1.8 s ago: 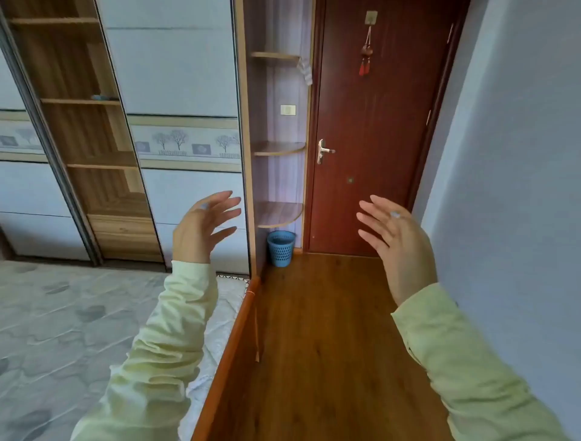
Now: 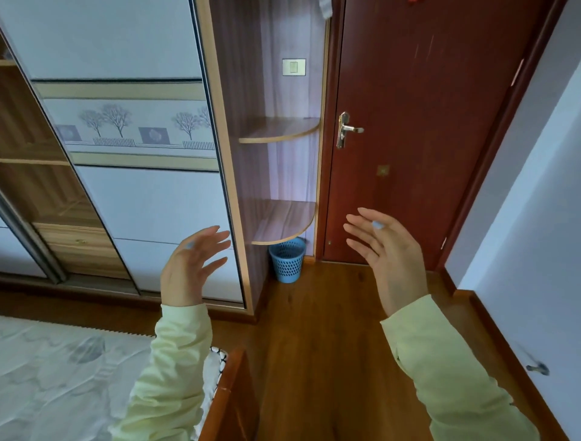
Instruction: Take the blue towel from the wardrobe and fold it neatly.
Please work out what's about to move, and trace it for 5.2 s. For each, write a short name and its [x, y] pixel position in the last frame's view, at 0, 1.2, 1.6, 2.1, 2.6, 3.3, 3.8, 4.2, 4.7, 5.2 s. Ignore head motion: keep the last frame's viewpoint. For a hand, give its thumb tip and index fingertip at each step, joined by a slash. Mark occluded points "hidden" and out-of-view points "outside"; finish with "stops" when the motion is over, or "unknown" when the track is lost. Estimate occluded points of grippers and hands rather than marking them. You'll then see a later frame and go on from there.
left hand: [196, 243]/[218, 230] [134, 141]/[140, 137] [86, 142]/[86, 143] [17, 134]/[20, 134] outside outside outside outside outside outside
right hand: [372, 219]/[359, 210] [206, 125]/[195, 125] [149, 126]/[138, 124] [78, 115]/[65, 112] [39, 114]/[27, 111] [14, 114]/[5, 106] [26, 110]/[18, 104] [39, 107]/[31, 100] [24, 109]/[25, 103] [13, 103]/[16, 100]

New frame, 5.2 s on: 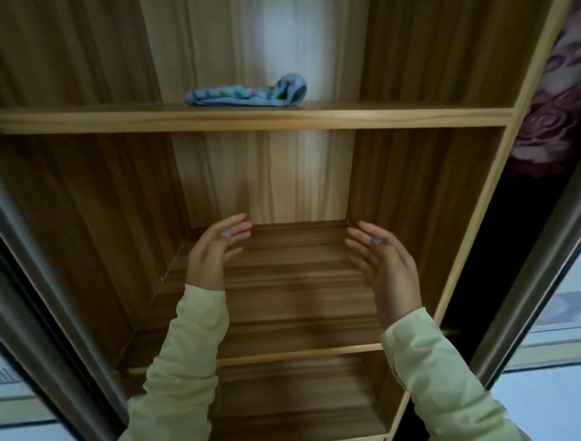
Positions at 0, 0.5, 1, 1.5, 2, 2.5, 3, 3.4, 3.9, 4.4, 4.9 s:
blue polka-dot towel: [250, 95] [250, 95] [250, 95] [264, 100] [273, 91] [294, 92] [304, 102] [304, 177] [318, 300] [310, 275] [298, 285]
left hand: [227, 228]/[247, 214] [221, 158]/[239, 146] [208, 79]/[226, 67] [247, 60]/[256, 68] [255, 92]/[251, 59] [258, 57]/[262, 55] [264, 32]/[279, 23] [290, 140]/[304, 132] [290, 230]/[295, 230] [249, 217]/[255, 218] [254, 207]/[256, 205]
right hand: [374, 240]/[356, 224] [370, 172]/[350, 155] [349, 75]/[336, 60] [287, 78]/[279, 82] [312, 58]/[304, 44] [329, 61]/[319, 27] [345, 36]/[345, 49] [346, 125]/[346, 127] [350, 217]/[345, 220] [348, 217]/[345, 231] [324, 214]/[329, 227]

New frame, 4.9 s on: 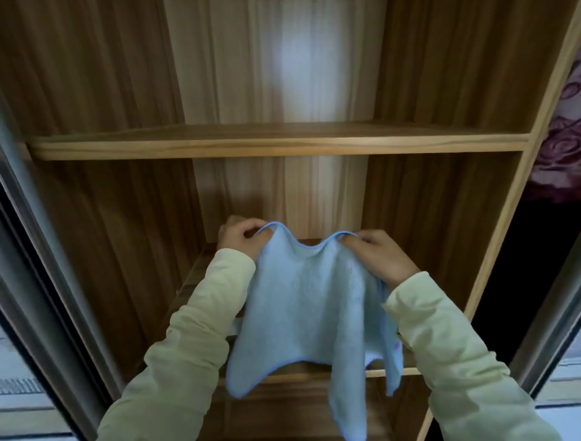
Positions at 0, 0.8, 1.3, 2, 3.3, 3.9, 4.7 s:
blue polka-dot towel: [310, 305] [321, 303] [317, 262] [284, 293] [301, 286] [298, 287] [296, 279]
left hand: [268, 227]/[270, 224] [311, 235]/[318, 228] [290, 213]/[306, 204] [258, 218]/[261, 219] [232, 232]/[226, 228] [231, 245]/[225, 227] [221, 232]/[222, 233]
right hand: [338, 235]/[343, 248] [320, 240]/[307, 231] [356, 252]/[356, 263] [330, 268]/[336, 234] [368, 239]/[367, 219] [362, 256]/[361, 216] [369, 228]/[367, 227]

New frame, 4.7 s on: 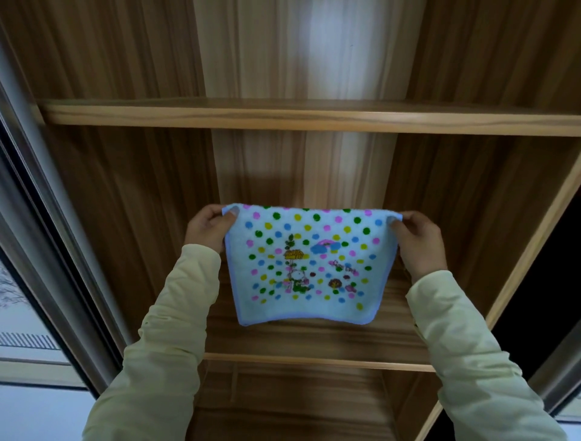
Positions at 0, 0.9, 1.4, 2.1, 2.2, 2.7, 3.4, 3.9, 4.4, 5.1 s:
blue polka-dot towel: [309, 264] [309, 312] [310, 322] [307, 319] [308, 321] [309, 317] [310, 296] [311, 301] stops
left hand: [235, 209]/[236, 210] [257, 251]/[255, 254] [292, 314]/[293, 304] [288, 334]/[289, 329] [291, 336]/[292, 331] [296, 356]/[305, 330] [284, 298]/[293, 291] [262, 316]/[274, 308] [261, 308]/[255, 297] [295, 316]/[295, 297]
right hand: [391, 217]/[388, 215] [370, 265]/[367, 262] [335, 302]/[326, 298] [321, 341]/[315, 330] [323, 337]/[317, 327] [315, 342]/[313, 331] [348, 307]/[338, 297] [365, 331]/[353, 320] [345, 330]/[340, 320] [317, 319]/[320, 299]

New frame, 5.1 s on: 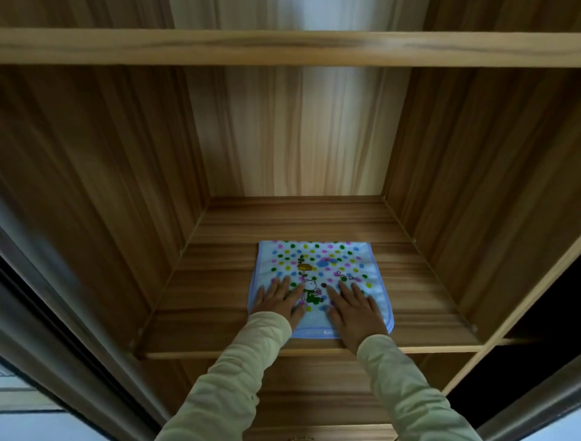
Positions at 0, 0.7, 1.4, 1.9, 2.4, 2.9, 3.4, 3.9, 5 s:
blue polka-dot towel: [318, 285] [315, 310] [307, 311] [310, 309] [313, 308] [314, 302] [309, 279] [321, 274] [329, 280]
left hand: [304, 302]/[301, 280] [310, 300]/[313, 278] [306, 278]/[304, 259] [304, 277]/[298, 258] [280, 272]/[267, 269] [292, 231]/[294, 225] [281, 211]/[283, 213] [270, 234]/[261, 224] [270, 245]/[266, 238]
right hand: [329, 303]/[329, 281] [331, 302]/[326, 285] [317, 300]/[309, 278] [327, 295]/[328, 272] [367, 293]/[392, 281] [355, 290]/[370, 274] [361, 276]/[368, 262] [384, 268]/[392, 242] [401, 262]/[408, 258]

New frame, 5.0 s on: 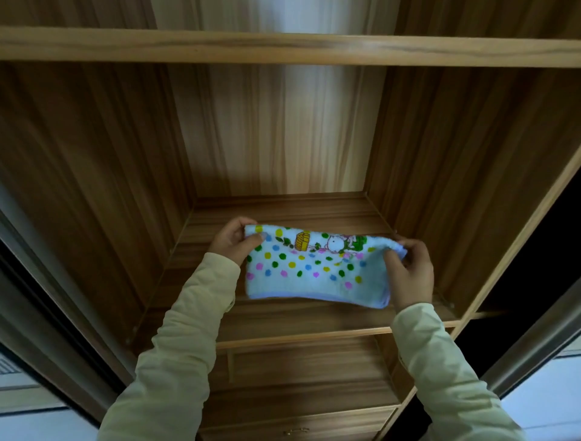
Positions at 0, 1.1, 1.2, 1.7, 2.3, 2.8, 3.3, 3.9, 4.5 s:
blue polka-dot towel: [320, 266] [315, 291] [315, 292] [313, 290] [314, 292] stops
left hand: [263, 237]/[259, 230] [264, 261]/[257, 258] [262, 264]/[256, 264] [273, 273]/[261, 277] [269, 290]/[255, 294] [272, 292]/[256, 296] [280, 269]/[269, 256] [304, 279]/[294, 260] [269, 270]/[266, 260]
right hand: [384, 246]/[391, 243] [362, 267]/[364, 257] [362, 273]/[362, 260] [333, 316]/[326, 287] [363, 316]/[351, 292] [375, 290]/[366, 280] [359, 277]/[341, 267] [322, 283]/[324, 263] [328, 290]/[320, 269]

